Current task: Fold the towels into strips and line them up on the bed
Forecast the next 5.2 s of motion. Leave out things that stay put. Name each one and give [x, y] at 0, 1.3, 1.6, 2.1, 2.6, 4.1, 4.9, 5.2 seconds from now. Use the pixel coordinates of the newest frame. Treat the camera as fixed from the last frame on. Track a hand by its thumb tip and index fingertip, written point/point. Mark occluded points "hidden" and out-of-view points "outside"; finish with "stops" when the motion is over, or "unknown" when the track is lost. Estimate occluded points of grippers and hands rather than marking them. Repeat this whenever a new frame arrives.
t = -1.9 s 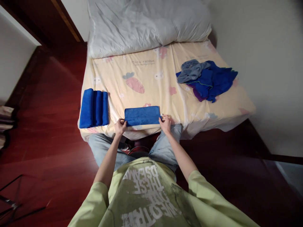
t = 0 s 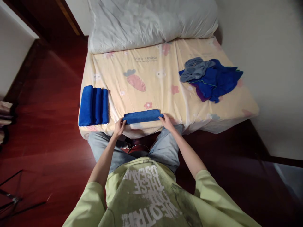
small blue towel: [143, 116] [141, 115] [142, 115] [140, 119] [124, 128] [105, 105] [111, 108] [110, 106]
left hand: [125, 120]/[125, 119] [127, 119]/[129, 117] [128, 121]/[130, 116] [124, 129]/[126, 124] [116, 145]/[118, 141] [107, 124]/[111, 120] [113, 125]/[116, 121] [114, 128]/[116, 121]
right hand: [159, 117]/[158, 116] [155, 115]/[152, 112] [158, 117]/[153, 112] [158, 114]/[152, 114] [134, 107]/[131, 109] [105, 88]/[106, 90] [111, 93]/[111, 94] [115, 95]/[109, 94]

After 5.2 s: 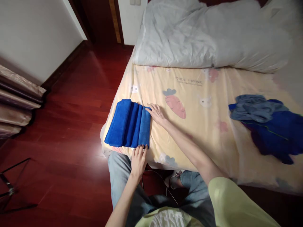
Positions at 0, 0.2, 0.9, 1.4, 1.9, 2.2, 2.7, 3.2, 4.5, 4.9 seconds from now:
grey towel with white tag: [255, 108] [255, 108] [255, 108] [255, 108] [262, 104] [258, 125] [202, 153] [208, 157] [164, 170] [170, 159]
left hand: [144, 155]/[148, 146] [168, 166]/[173, 161] [201, 155]/[200, 154] [200, 156]/[201, 153] [200, 156]/[202, 153] [205, 158]/[202, 157] [177, 167]/[166, 161] [185, 175]/[181, 170] outside/[113, 224] [93, 222]/[99, 192]
right hand: [152, 113]/[145, 110] [180, 138]/[173, 133] [228, 172]/[223, 169] [258, 119]/[256, 116] [266, 116]/[258, 113] [242, 166]/[236, 152] [178, 203]/[167, 194] [204, 198]/[199, 187] [192, 146]/[184, 139] [254, 149]/[246, 139]

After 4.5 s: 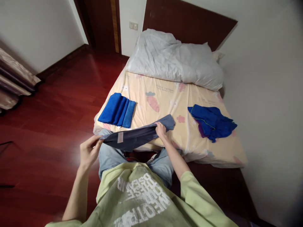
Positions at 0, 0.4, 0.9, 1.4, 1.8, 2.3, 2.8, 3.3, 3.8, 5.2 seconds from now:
grey towel with white tag: [137, 136] [141, 126] [163, 123] [177, 135] [175, 127] [184, 102] [164, 129] [164, 130] [156, 132] [165, 125]
left hand: [103, 139]/[104, 139] [101, 117]/[102, 117] [112, 89]/[112, 93] [121, 94]/[117, 96] [132, 88]/[130, 89] [132, 84]/[132, 84] [126, 131]/[126, 130] [129, 122]/[130, 122] unknown
right hand: [158, 127]/[154, 123] [187, 125]/[185, 121] [224, 135]/[222, 132] [241, 146]/[242, 145] [233, 125]/[234, 127] [238, 128]/[239, 126] [198, 153]/[197, 153] [202, 147]/[201, 146] [192, 125]/[192, 124] [198, 125]/[200, 123]

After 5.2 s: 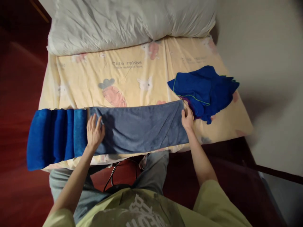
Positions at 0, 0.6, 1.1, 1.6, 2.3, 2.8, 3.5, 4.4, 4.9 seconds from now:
left hand: [102, 126]/[102, 117] [92, 159]/[98, 152] [94, 164]/[102, 158] [94, 164]/[99, 160] [93, 117]/[95, 114] [91, 111]/[92, 111] [109, 122]/[104, 115] [134, 151]/[134, 141] [103, 165]/[97, 155]
right hand: [184, 111]/[186, 106] [188, 136]/[188, 138] [197, 141]/[197, 143] [195, 141]/[193, 137] [181, 105]/[180, 103] [182, 101]/[181, 102] [172, 113]/[175, 106] [153, 141]/[153, 132] [183, 137]/[186, 131]

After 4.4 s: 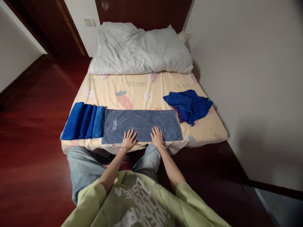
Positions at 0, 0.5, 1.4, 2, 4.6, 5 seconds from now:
left hand: [136, 139]/[137, 132] [111, 146]/[108, 138] [107, 151]/[106, 142] [107, 152]/[106, 141] [144, 108]/[143, 109] [140, 92]/[138, 97]
right hand: [151, 134]/[152, 128] [174, 134]/[177, 131] [167, 130]/[169, 127] [168, 115]/[171, 111] [146, 142]/[143, 142] [169, 129]/[168, 130]

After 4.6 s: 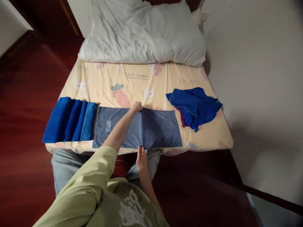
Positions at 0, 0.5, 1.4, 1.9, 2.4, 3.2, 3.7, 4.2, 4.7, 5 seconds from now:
grey towel with white tag: [141, 128] [136, 130] [124, 117] [125, 87] [128, 120] [128, 125] [129, 127] [129, 127] [129, 127] [130, 121]
left hand: [142, 107]/[141, 109] [137, 91]/[135, 97] [82, 70]/[83, 78] [85, 89]/[90, 94] [107, 136]/[106, 139] [109, 114]/[112, 115] [117, 106]/[119, 107] [117, 103]/[118, 104] [116, 105]/[117, 104] [113, 99]/[114, 99]
right hand: [142, 148]/[138, 147] [170, 143]/[169, 142] [169, 84]/[173, 91] [161, 99]/[161, 102] [145, 137]/[146, 141] [150, 118]/[148, 118] [144, 110]/[142, 109] [145, 108]/[144, 107] [144, 108]/[144, 107] [146, 103]/[146, 103]

